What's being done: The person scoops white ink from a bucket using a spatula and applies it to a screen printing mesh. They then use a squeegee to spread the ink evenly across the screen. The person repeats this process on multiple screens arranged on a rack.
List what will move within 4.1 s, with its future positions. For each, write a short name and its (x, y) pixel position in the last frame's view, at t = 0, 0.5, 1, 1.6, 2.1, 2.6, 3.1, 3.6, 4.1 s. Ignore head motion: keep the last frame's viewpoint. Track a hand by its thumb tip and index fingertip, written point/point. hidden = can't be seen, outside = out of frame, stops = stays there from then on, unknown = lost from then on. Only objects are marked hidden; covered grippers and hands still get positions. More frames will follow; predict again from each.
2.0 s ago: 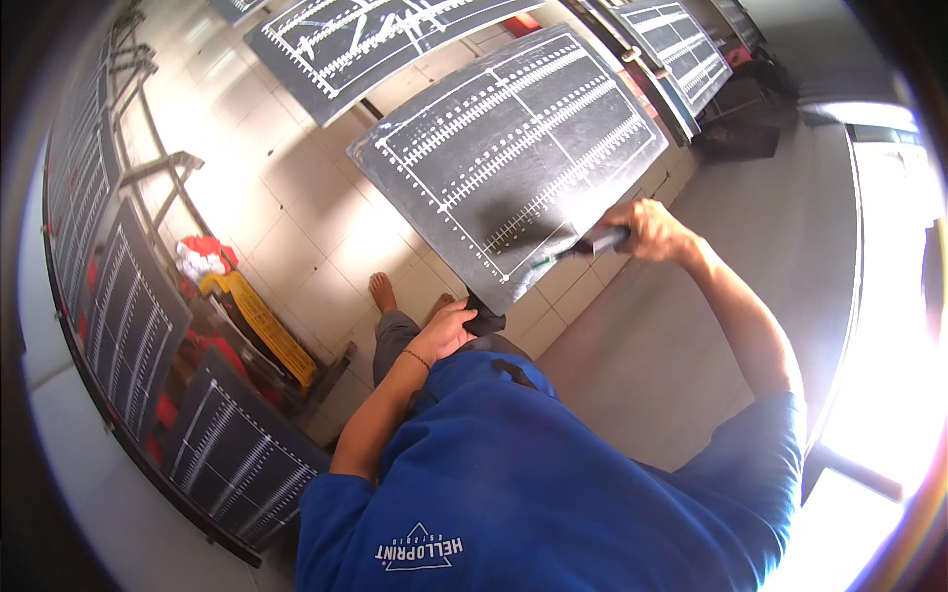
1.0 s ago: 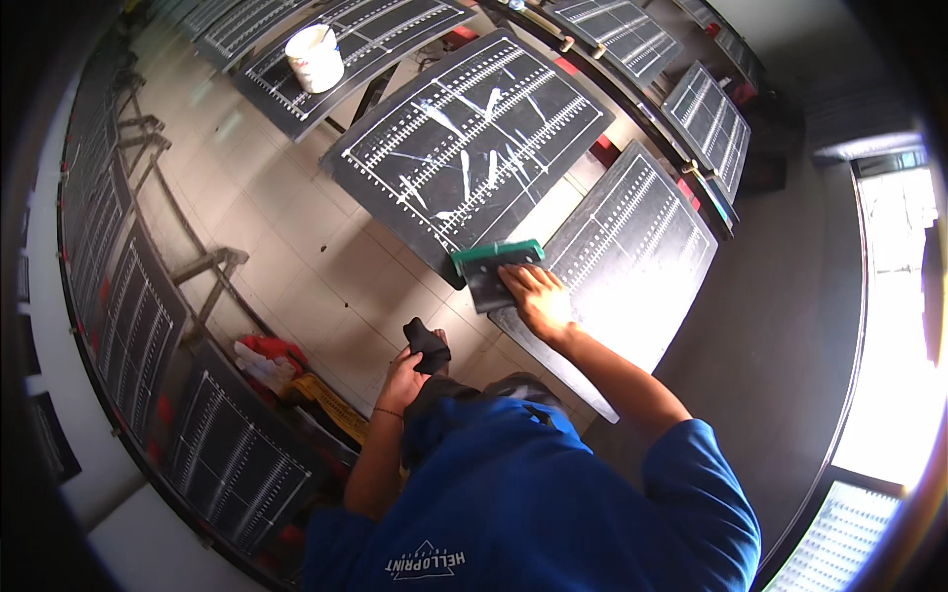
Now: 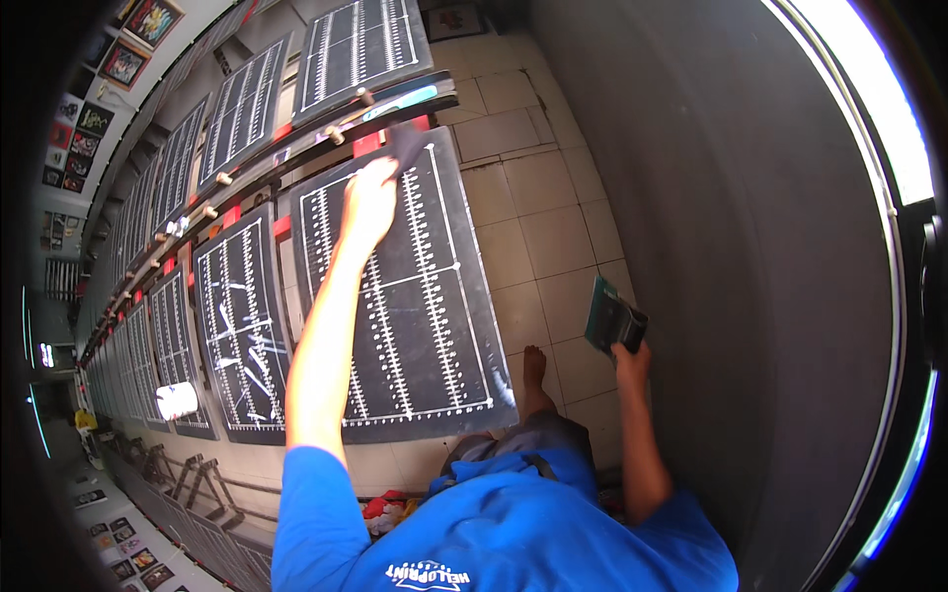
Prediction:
green-bladed squeegee with black handle: (613, 318) (638, 359) (633, 347) (617, 382) (614, 391) (440, 217) (453, 309) (486, 437) (386, 260)
black cloth rag: (403, 147) (468, 157) (479, 204) (503, 339) (507, 415) (405, 467) (395, 459) (385, 454) (381, 483)
left hand: (386, 179)/(391, 163) (454, 147)/(453, 147) (461, 206)/(463, 203) (502, 364)/(502, 360) (507, 442)/(508, 436) (394, 480)/(399, 466) (397, 482)/(396, 472) (377, 465)/(380, 451) (373, 493)/(372, 475)
right hand: (618, 346)/(620, 334) (642, 383)/(644, 371) (639, 370)/(638, 359) (619, 404)/(620, 395) (614, 415)/(616, 404) (471, 221)/(465, 211) (485, 315)/(466, 300) (518, 449)/(507, 429) (414, 260)/(404, 249)

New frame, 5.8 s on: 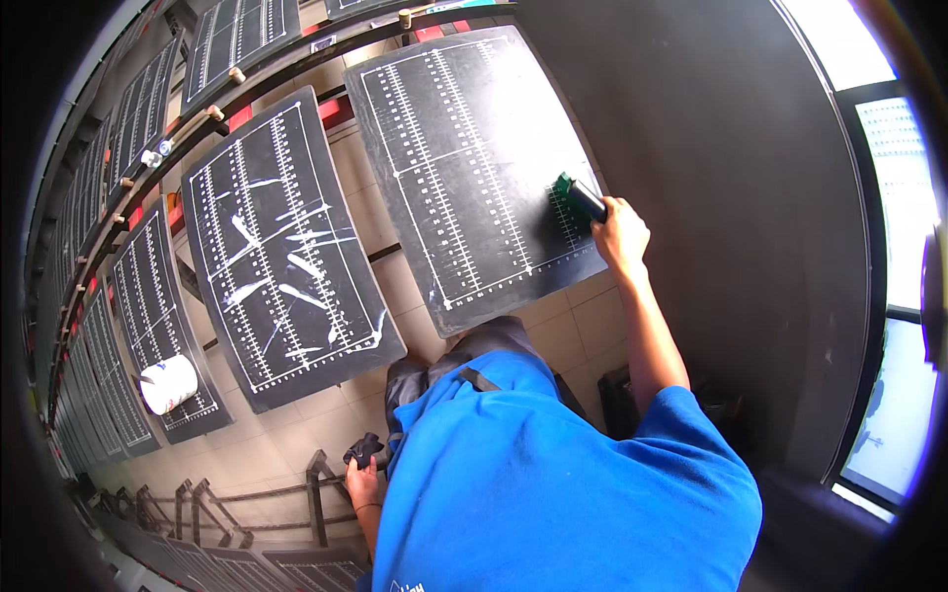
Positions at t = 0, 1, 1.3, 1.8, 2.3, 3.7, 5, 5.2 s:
green-bladed squeegee with black handle: (581, 198) (470, 120) (425, 166) (423, 62) (391, 177) (257, 248) (259, 331) (213, 244)
black cloth rag: (363, 450) (352, 466) (365, 468) (389, 497) (346, 471) (314, 474) (324, 471) (334, 488)
left hand: (353, 454)/(357, 448) (357, 474)/(351, 466) (360, 476)/(360, 468) (387, 506)/(382, 500) (348, 478)/(343, 470) (310, 476)/(312, 473) (319, 471)/(322, 468) (328, 487)/(331, 484)
right hand: (597, 222)/(601, 201) (484, 143)/(491, 135) (452, 185)/(455, 176) (407, 61)/(414, 62) (413, 179)/(404, 169) (275, 261)/(253, 244) (279, 343)/(259, 330) (225, 243)/(213, 238)

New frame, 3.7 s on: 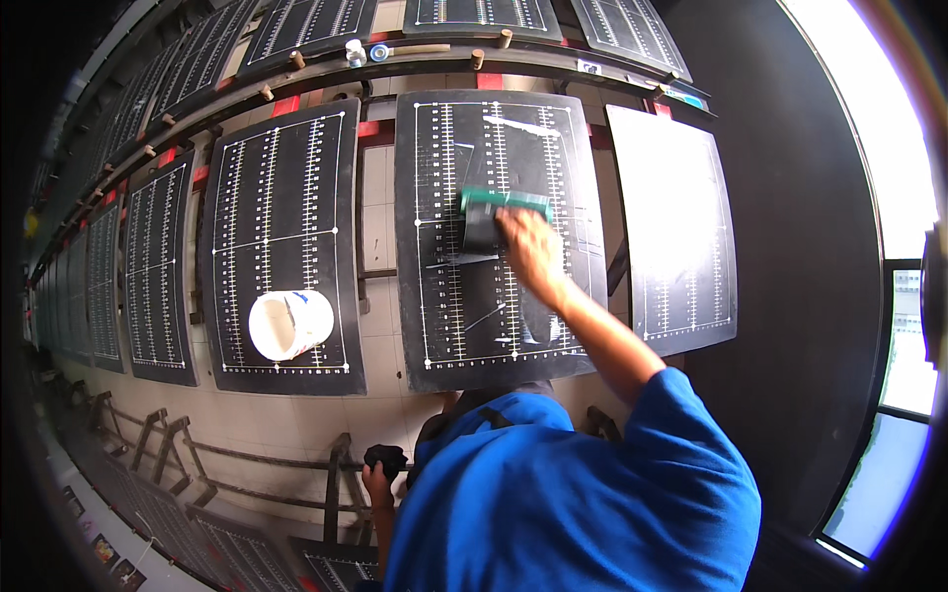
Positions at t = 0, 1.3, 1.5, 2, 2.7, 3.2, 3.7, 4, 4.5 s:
green-bladed squeegee with black handle: (501, 218) (475, 301) (447, 185) (464, 292) (466, 281) (519, 365) (517, 147) (523, 276) (507, 130)
black cloth rag: (385, 459) (388, 457) (393, 478) (398, 454) (401, 477) (374, 437) (376, 481) (389, 458) (385, 470)
left hand: (380, 461)/(381, 458) (383, 457)/(386, 454) (387, 475)/(388, 472) (394, 455)/(395, 451) (399, 472)/(400, 468) (368, 439)/(369, 435) (375, 481)/(373, 476) (384, 460)/(385, 457) (380, 472)/(379, 469)
right hand: (513, 239)/(502, 212) (497, 321)/(477, 301) (467, 193)/(450, 180) (486, 306)/(463, 286) (493, 299)/(467, 277) (538, 390)/(521, 366) (540, 155)/(527, 143) (542, 297)/(523, 273) (533, 137)/(519, 127)

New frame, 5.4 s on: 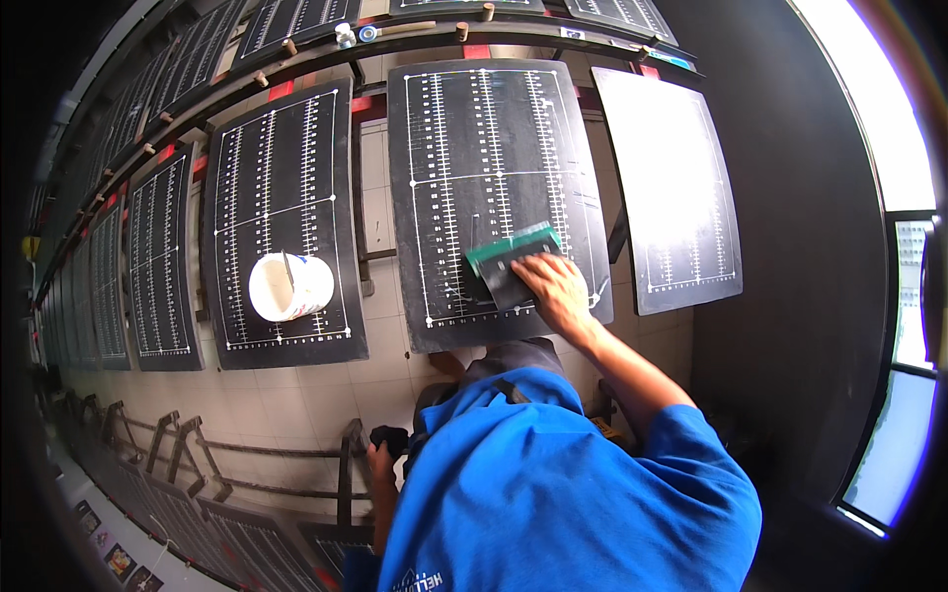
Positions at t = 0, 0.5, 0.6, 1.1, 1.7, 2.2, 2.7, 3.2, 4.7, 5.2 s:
green-bladed squeegee with black handle: (512, 263) (467, 85) (466, 97) (488, 324) (529, 173) (539, 291) (535, 90) (472, 124) (579, 276) (435, 278)
black cloth rag: (388, 440) (393, 457) (395, 454) (387, 416) (376, 446) (389, 423) (389, 444) (405, 425) (332, 400) (333, 409)
left hand: (385, 440)/(387, 433) (390, 459)/(388, 457) (392, 456)/(391, 454) (380, 415)/(382, 412) (373, 444)/(374, 439) (384, 423)/(383, 420) (384, 444)/(383, 439) (399, 425)/(400, 427) (330, 398)/(330, 392) (332, 406)/(334, 401)
right hand: (537, 286)/(516, 262) (490, 85)/(479, 81) (486, 104)/(478, 103) (513, 345)/(495, 316) (554, 184)/(543, 166) (555, 312)/(549, 281) (554, 95)/(547, 88) (496, 135)/(477, 121) (600, 300)/(604, 287) (441, 307)/(451, 304)

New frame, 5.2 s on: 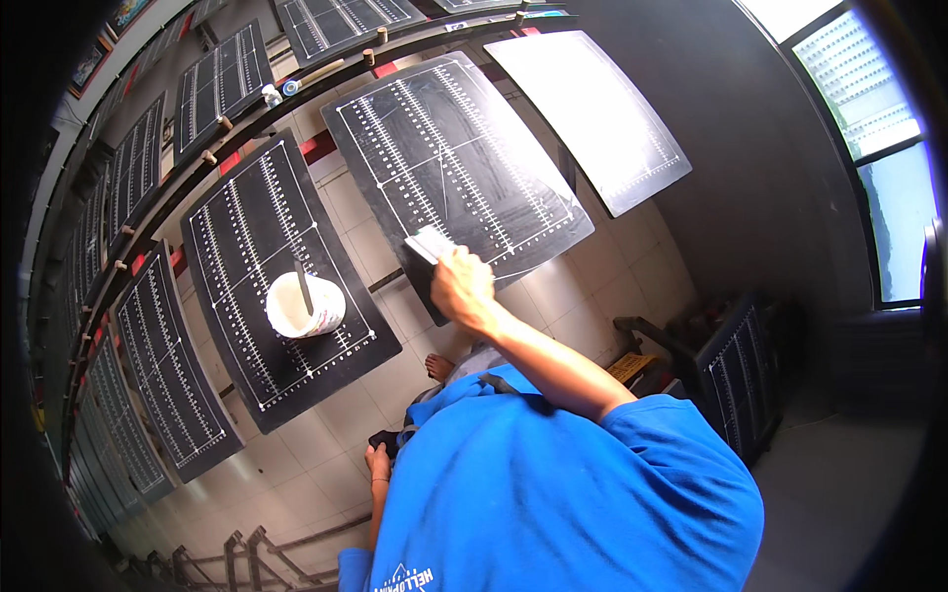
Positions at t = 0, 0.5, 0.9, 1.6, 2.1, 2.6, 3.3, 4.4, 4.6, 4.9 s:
green-bladed squeegee with black handle: (431, 255) (475, 258) (499, 296) (390, 173) (458, 267) (465, 271) (534, 222) (570, 220) (531, 227) (413, 174)
black cloth rag: (385, 443) (393, 450) (398, 450) (415, 460) (418, 442) (475, 388) (519, 282) (539, 277) (531, 281) (495, 314)
left hand: (382, 439)/(382, 435) (390, 446)/(391, 443) (394, 448)/(394, 446) (410, 461)/(409, 459) (412, 442)/(411, 440) (474, 393)/(468, 390) (514, 290)/(508, 284) (534, 285)/(528, 276) (523, 284)/(517, 277) (486, 322)/(482, 313)
right hand: (447, 276)/(453, 272) (496, 279)/(484, 254) (530, 299)/(504, 289) (419, 159)/(403, 155) (488, 260)/(463, 257) (482, 256)/(462, 266) (555, 199)/(534, 215) (595, 206)/(573, 211) (557, 221)/(530, 223) (438, 161)/(417, 165)

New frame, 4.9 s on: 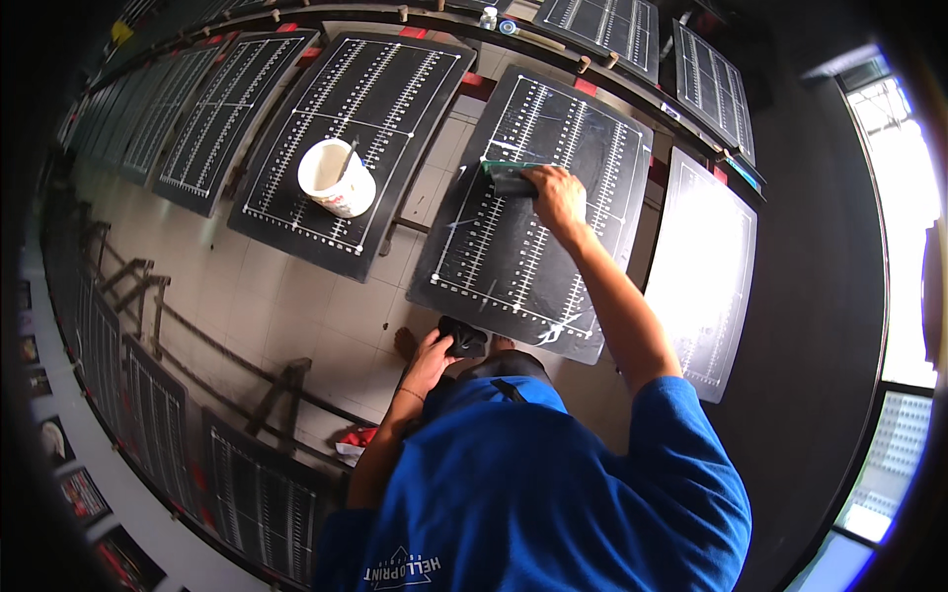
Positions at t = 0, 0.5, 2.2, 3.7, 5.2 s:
green-bladed squeegee with black handle: (514, 178) (459, 304) (536, 83) (534, 270) (500, 268)
black cloth rag: (462, 337) (404, 323) (386, 323) (415, 303) (387, 332)
left hand: (450, 336)/(454, 327) (393, 317)/(401, 312) (373, 322)/(378, 317) (405, 298)/(413, 291) (378, 335)/(384, 325)
right hand: (542, 187)/(525, 174) (470, 328)/(462, 296) (563, 93)/(557, 87) (564, 275)/(555, 261) (527, 259)/(506, 252)

